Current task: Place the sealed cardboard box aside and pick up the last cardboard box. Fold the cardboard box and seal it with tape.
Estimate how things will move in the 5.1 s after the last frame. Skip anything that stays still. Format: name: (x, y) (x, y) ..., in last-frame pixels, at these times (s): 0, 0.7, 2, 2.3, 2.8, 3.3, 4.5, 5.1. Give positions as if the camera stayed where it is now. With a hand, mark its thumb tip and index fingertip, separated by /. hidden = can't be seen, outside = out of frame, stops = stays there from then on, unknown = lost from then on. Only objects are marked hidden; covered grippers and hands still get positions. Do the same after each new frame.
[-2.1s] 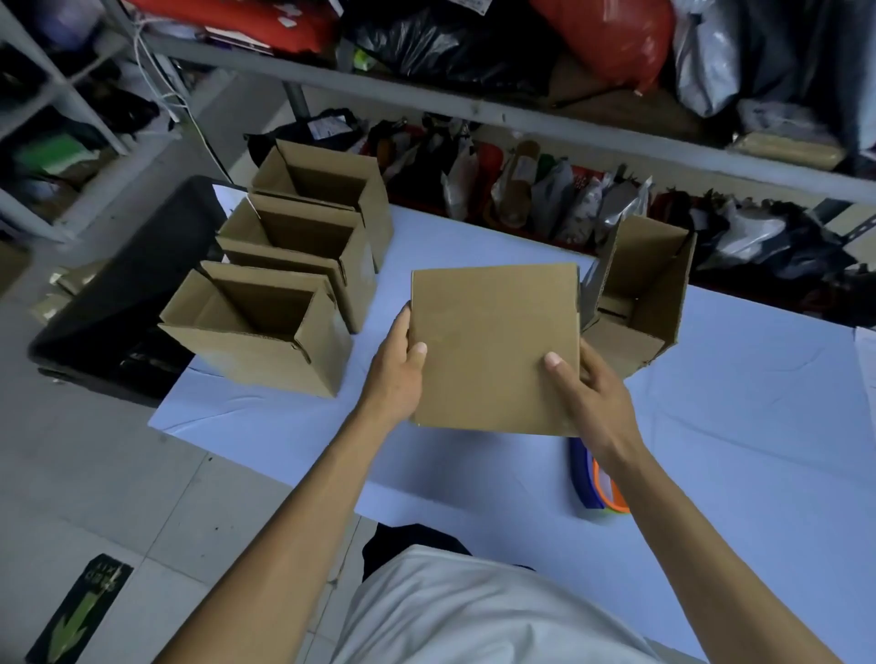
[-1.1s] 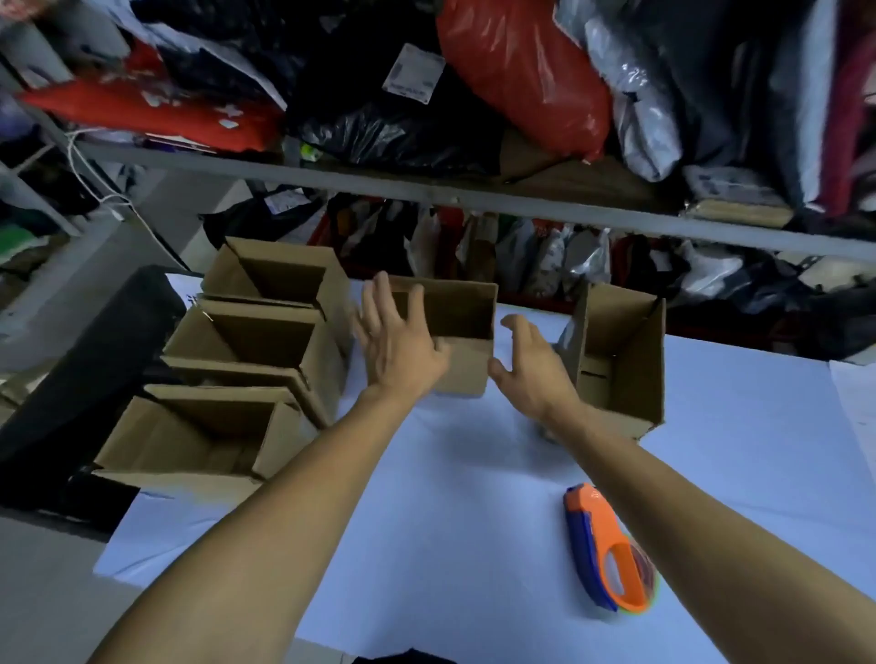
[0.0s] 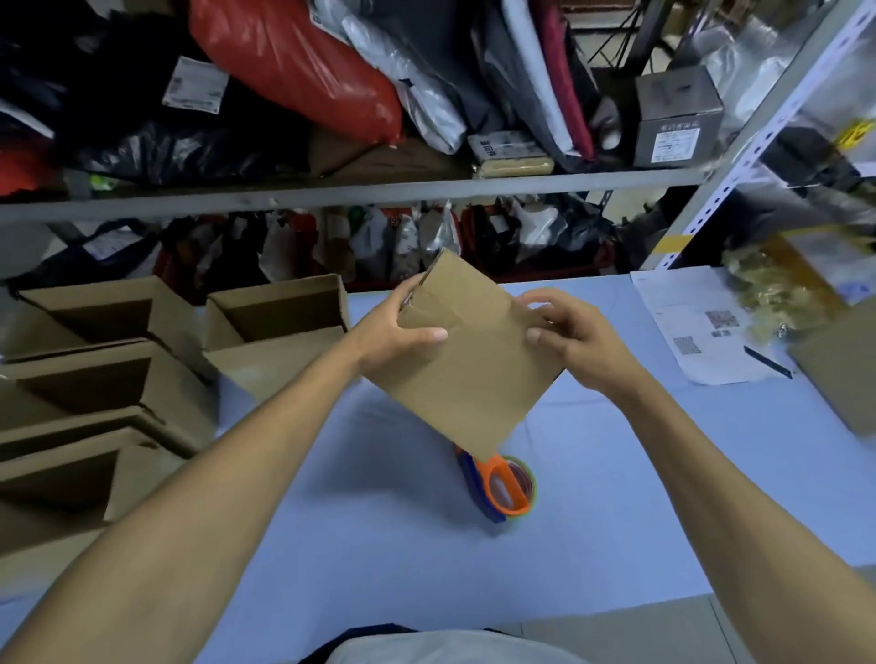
open brown cardboard box: (465, 353) (387, 488) (367, 475) (375, 480) (369, 470) (360, 453) (369, 478) (373, 488)
left hand: (450, 334)/(431, 275) (348, 483)/(315, 435) (363, 471)/(335, 426) (378, 469)/(348, 425) (382, 483)/(343, 428) (318, 423)/(229, 414) (314, 432)/(303, 453) (369, 506)/(341, 457)
right hand: (531, 333)/(516, 308) (411, 469)/(451, 393) (431, 502)/(409, 445) (421, 454)/(432, 413) (413, 423)/(426, 431) (427, 460)/(415, 390) (441, 434)/(423, 399) (442, 472)/(437, 435)

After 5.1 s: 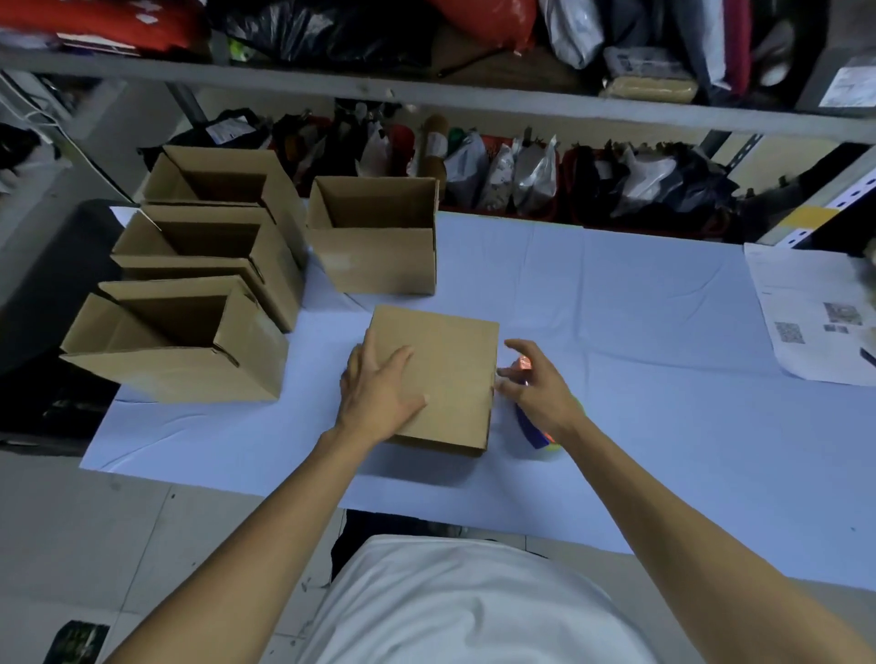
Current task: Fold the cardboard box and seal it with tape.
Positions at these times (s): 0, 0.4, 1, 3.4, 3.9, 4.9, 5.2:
orange and blue tape dispenser: (537, 418) (565, 400) (578, 391) (543, 365) (569, 360) (533, 360) (536, 352)
left hand: (425, 395)/(407, 348) (472, 400)/(466, 353) (501, 352)/(508, 356) (494, 382)/(512, 367) (473, 369)/(498, 352) (497, 382)/(513, 378) (498, 382)/(509, 382)
right hand: (498, 382)/(500, 349) (549, 417)/(528, 359) (548, 420)/(554, 376) (547, 413)/(540, 380) (565, 398)/(567, 372) (528, 416)/(532, 361) (528, 411)/(533, 356)

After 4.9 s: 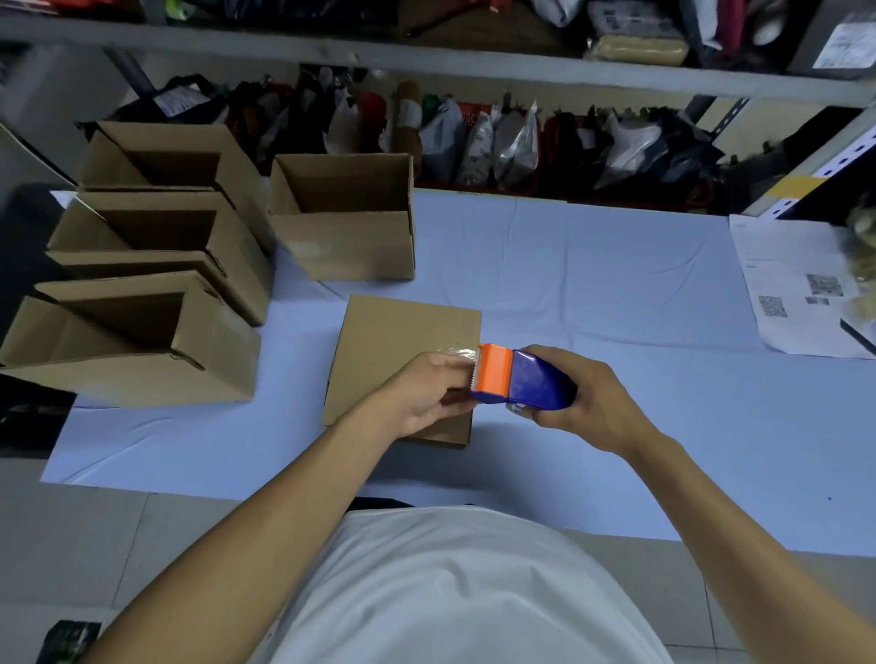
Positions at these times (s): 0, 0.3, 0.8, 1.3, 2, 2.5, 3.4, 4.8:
open brown cardboard box: (402, 367) (402, 367) (402, 367) (405, 368) (407, 369) (404, 367) (403, 372) (380, 366)
orange and blue tape dispenser: (521, 379) (527, 368) (534, 377) (543, 380) (525, 383) (520, 377) (537, 395) (535, 468)
left hand: (483, 378)/(499, 374) (484, 377)/(495, 377) (452, 377)/(456, 388) (432, 378)/(438, 385) (404, 359)/(411, 350) (446, 370)/(458, 371) (453, 382)/(471, 382) (459, 437)/(416, 363)
right hand: (516, 412)/(518, 354) (515, 407)/(519, 349) (525, 417)/(523, 363) (531, 419)/(525, 372) (534, 417)/(524, 376) (527, 418)/(519, 379) (543, 398)/(539, 368) (458, 361)/(470, 320)

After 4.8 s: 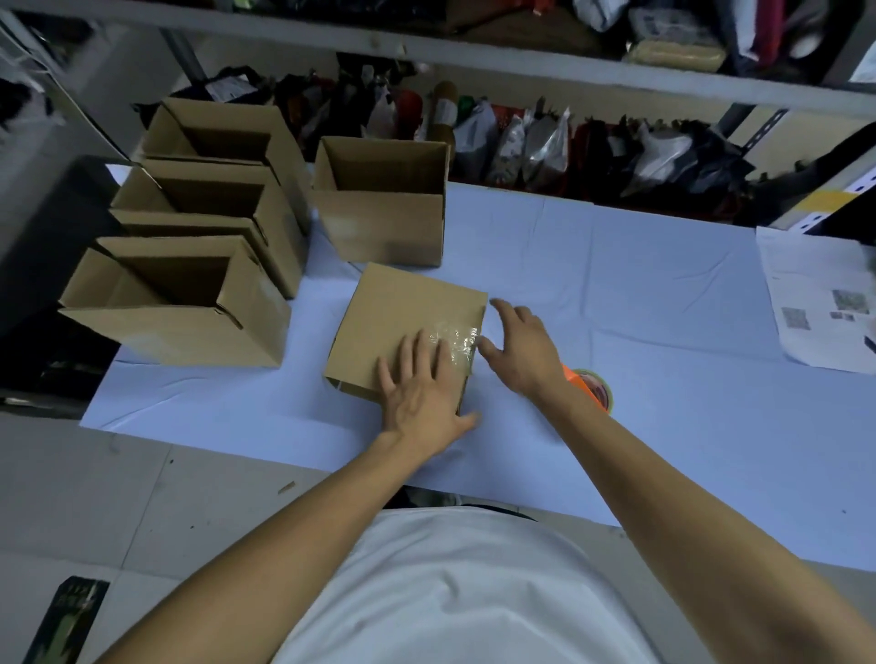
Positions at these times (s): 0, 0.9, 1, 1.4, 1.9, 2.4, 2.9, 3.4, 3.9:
open brown cardboard box: (407, 337) (437, 327) (447, 345) (426, 356) (428, 353) (426, 343) (440, 306) (454, 306) (446, 290)
left hand: (477, 413)/(441, 340) (405, 284)/(395, 278) (414, 280)/(411, 291) (417, 315)/(406, 308) (413, 303)/(408, 301) (430, 341)/(369, 278) (398, 307)/(355, 274) (415, 291)/(369, 237) (436, 275)/(418, 241)
right hand: (480, 340)/(494, 303) (471, 274)/(484, 268) (476, 276)/(496, 297) (430, 324)/(457, 313) (428, 298)/(461, 312) (438, 326)/(467, 307) (490, 293)/(499, 260) (514, 313)/(505, 330) (452, 295)/(460, 257)

